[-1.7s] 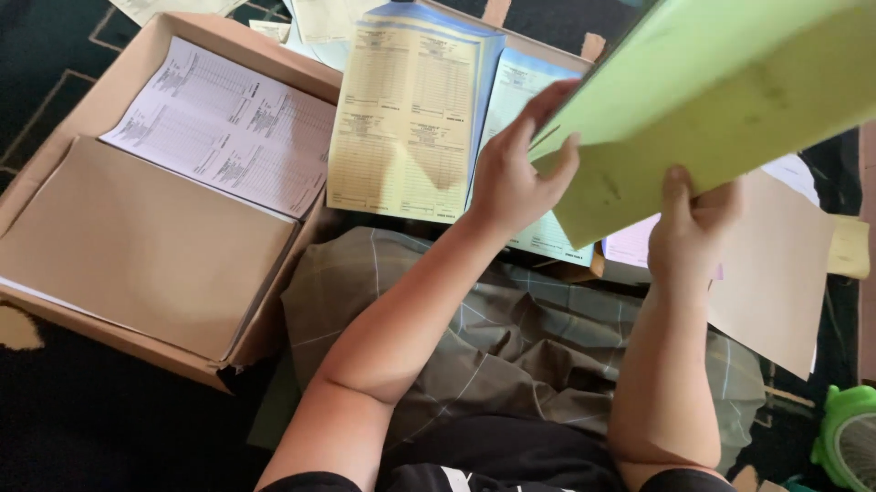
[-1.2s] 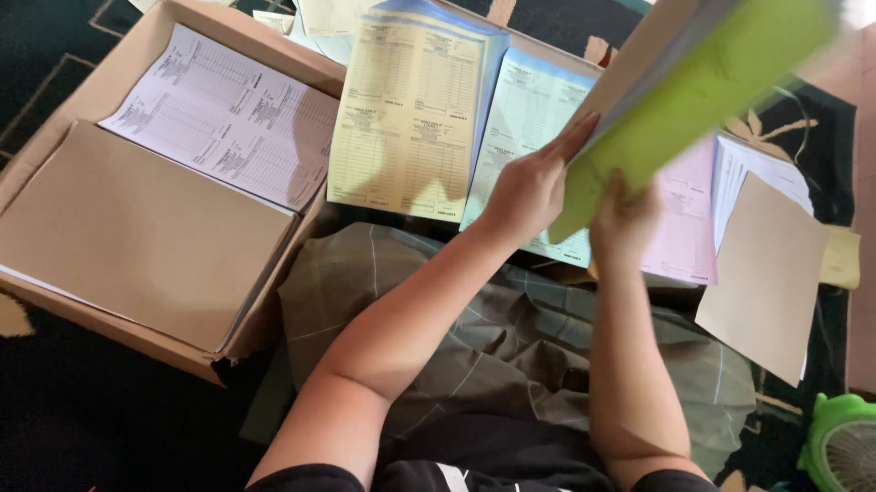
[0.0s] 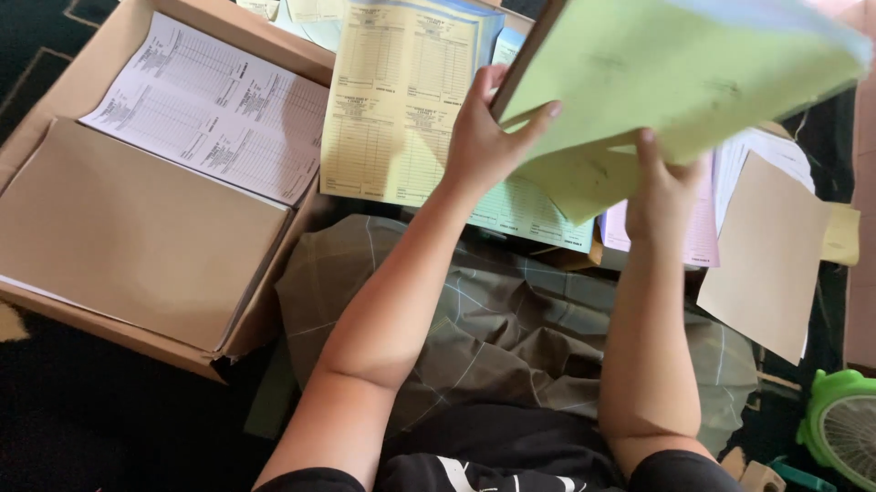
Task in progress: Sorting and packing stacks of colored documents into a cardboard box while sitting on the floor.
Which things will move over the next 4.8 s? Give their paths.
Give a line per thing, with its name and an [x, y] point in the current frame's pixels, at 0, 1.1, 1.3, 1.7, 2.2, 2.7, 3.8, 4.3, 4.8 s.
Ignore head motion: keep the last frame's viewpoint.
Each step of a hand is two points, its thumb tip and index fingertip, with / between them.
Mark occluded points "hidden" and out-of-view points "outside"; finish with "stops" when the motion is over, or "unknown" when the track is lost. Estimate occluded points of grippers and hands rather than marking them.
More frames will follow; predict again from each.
thick stack of forms with brown cover: [671, 82] [632, 82] [684, 81] [634, 69] [663, 108] [678, 81] [664, 115] [642, 119] [589, 186]
left hand: [558, 110]/[523, 81] [540, 126]/[551, 80] [575, 117]/[556, 65] [534, 131]/[525, 97] [577, 119]/[526, 52] [552, 119]/[556, 81] [553, 119]/[546, 102] [495, 100]/[551, 104] [517, 174]/[522, 151]
right hand: [646, 130]/[670, 115] [604, 147]/[604, 135] [641, 151]/[679, 111] [593, 144]/[607, 154] [658, 148]/[692, 126] [633, 152]/[638, 154] [648, 162]/[665, 144] [673, 157]/[683, 145] [642, 209]/[676, 176]

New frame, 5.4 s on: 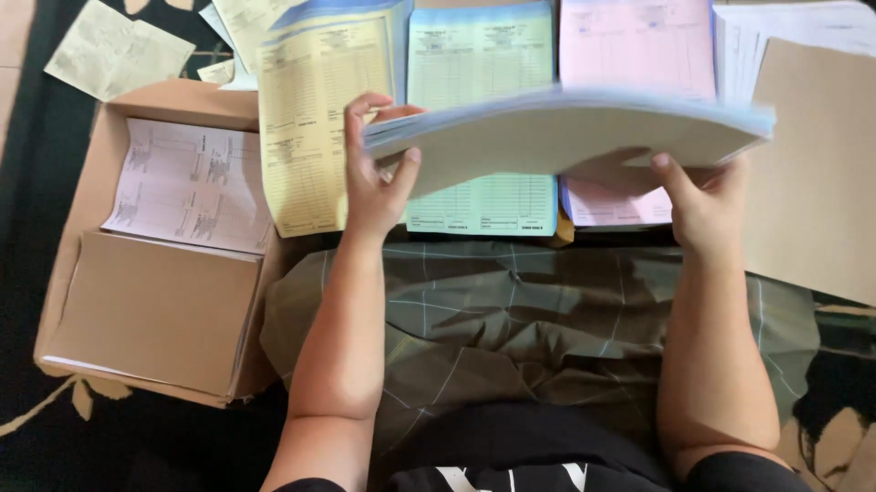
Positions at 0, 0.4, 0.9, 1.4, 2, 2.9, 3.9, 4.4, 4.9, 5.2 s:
thick stack of forms with brown cover: [564, 137] [569, 116] [547, 134] [454, 147] [198, 130] [216, 175] [200, 193] [211, 194] [199, 191] [199, 191]
left hand: [421, 149]/[389, 108] [412, 151]/[386, 109] [411, 148]/[399, 120] [285, 157]/[273, 111] [164, 339]/[115, 346] [168, 337]/[115, 345] [167, 338]/[118, 342] [171, 337]/[118, 342] [179, 337]/[131, 341] [194, 336]/[148, 342]
right hand: [661, 154]/[677, 123] [682, 151]/[706, 117] [629, 159]/[632, 125] [570, 220]/[591, 144] [227, 175]/[226, 169] [221, 194]/[249, 173] [224, 266]/[249, 252] [231, 266]/[259, 256] [261, 353]/[266, 329] [628, 326]/[626, 308]

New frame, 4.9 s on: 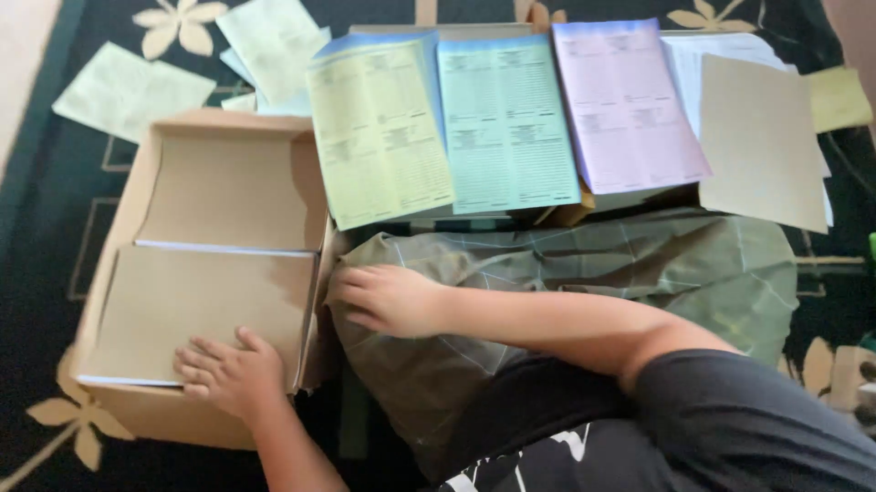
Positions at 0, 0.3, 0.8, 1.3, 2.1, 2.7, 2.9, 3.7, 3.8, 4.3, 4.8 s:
thin set of forms with brown cover: [760, 139] [760, 139] [760, 146] [748, 157] [762, 157] [747, 157] stops
left hand: [242, 332]/[189, 342] [247, 337]/[198, 348] [440, 212]/[444, 200] [701, 203]/[751, 182] [749, 215]/[766, 177] [740, 207]/[736, 204] [743, 207]/[735, 201] [752, 187]/[740, 177] [749, 191]/[737, 180] [731, 202]/[726, 184] [740, 210]/[724, 189]
right hand: [348, 320]/[348, 301] [666, 251]/[662, 237] [783, 230]/[803, 197] [776, 215]/[791, 189] [832, 192]/[828, 155] [782, 208]/[787, 176] [775, 211]/[781, 179] [784, 199]/[785, 178] stops

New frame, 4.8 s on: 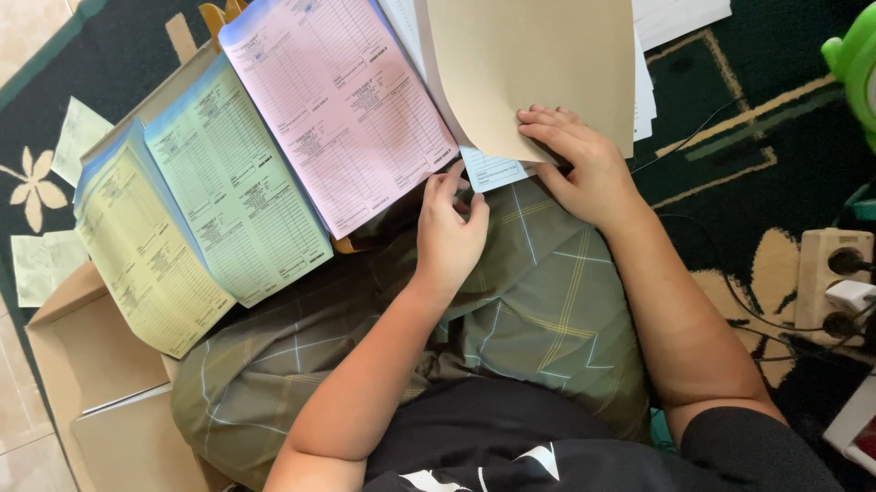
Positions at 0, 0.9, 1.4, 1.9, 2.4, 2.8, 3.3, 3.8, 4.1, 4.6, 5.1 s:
thin set of forms with brown cover: [534, 66] [534, 68] [531, 68] [485, 43] [304, 112] [284, 124] [183, 151] [165, 228] [177, 228] stops
left hand: [478, 199]/[463, 167] [481, 179]/[476, 164] [491, 165]/[488, 167] [374, 198]/[350, 177] [367, 231]/[353, 208] [335, 225]/[333, 224] [258, 309]/[215, 280] [223, 305]/[213, 302] [240, 307]/[239, 311] [241, 298]/[243, 305] [244, 302]/[244, 303]
right hand: [535, 160]/[518, 129] [533, 159]/[518, 129] [525, 160]/[513, 128] [556, 138]/[507, 99] [343, 186]/[324, 182] [345, 219]/[323, 190] [295, 201]/[244, 194] [241, 277]/[221, 271] [261, 298]/[226, 278] [247, 316]/[217, 288] [257, 311]/[224, 282]

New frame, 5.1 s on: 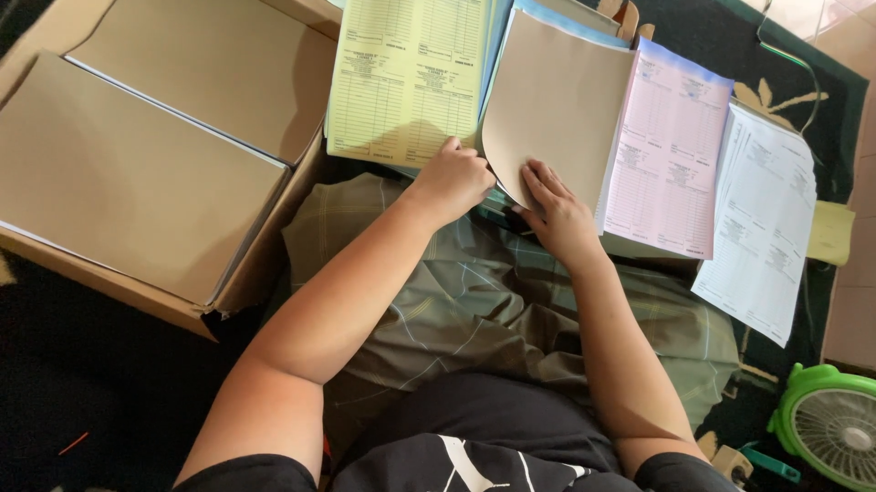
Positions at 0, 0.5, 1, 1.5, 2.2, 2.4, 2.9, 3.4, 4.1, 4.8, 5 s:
thin set of forms with brown cover: [558, 109] [553, 105] [451, 15] [404, 54] [415, 43] [415, 46] [417, 47] [412, 48] [409, 48] [399, 52] [402, 54]
left hand: [484, 190]/[481, 190] [500, 167]/[499, 169] [351, 135]/[372, 119] [365, 137]/[356, 146] [322, 148]/[326, 118] [321, 149]/[325, 120] [320, 149]/[323, 125] [321, 149]/[323, 126] [316, 145]/[324, 122] [352, 145]/[327, 110] [351, 142]/[328, 108]
right hand: [517, 213]/[522, 170] [535, 198]/[526, 165] [500, 87]/[463, 50] [400, 160]/[389, 120] [418, 128]/[439, 150] [415, 126]/[437, 151] [416, 131]/[425, 139] [408, 130]/[411, 128] [407, 127]/[415, 144] [395, 133]/[389, 116] [398, 133]/[391, 116]

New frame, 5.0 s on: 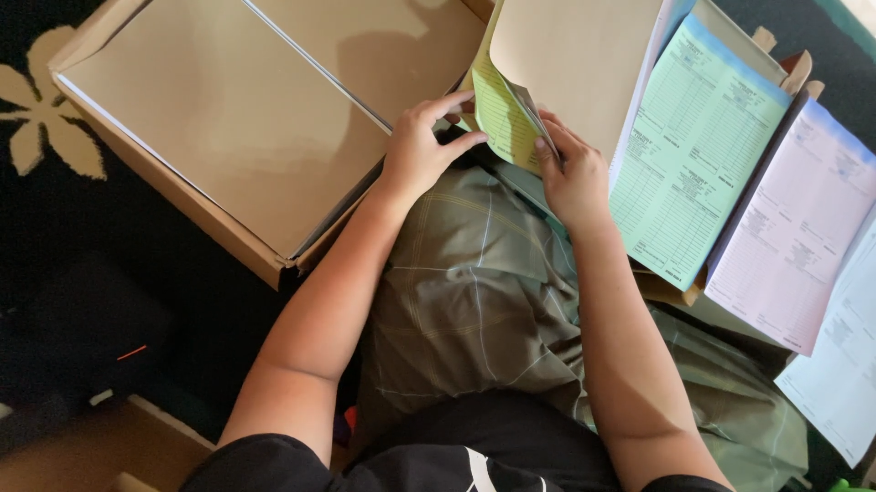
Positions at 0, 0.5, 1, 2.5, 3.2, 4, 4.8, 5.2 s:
thin set of forms with brown cover: [575, 57] [574, 61] [576, 66] [861, 205] [827, 241] outside outside [861, 258]
left hand: [485, 137]/[472, 95] [478, 130]/[474, 89] [478, 128]/[486, 127] [720, 168]/[739, 133] [736, 168]/[743, 131] [830, 403]/[831, 400] [761, 318]/[785, 299] [737, 320]/[744, 309]
right hand: [538, 140]/[533, 119] [541, 141]/[535, 122] [545, 139]/[536, 120] outside outside/[873, 335] [872, 434]/outside outside [810, 322]/[809, 299]

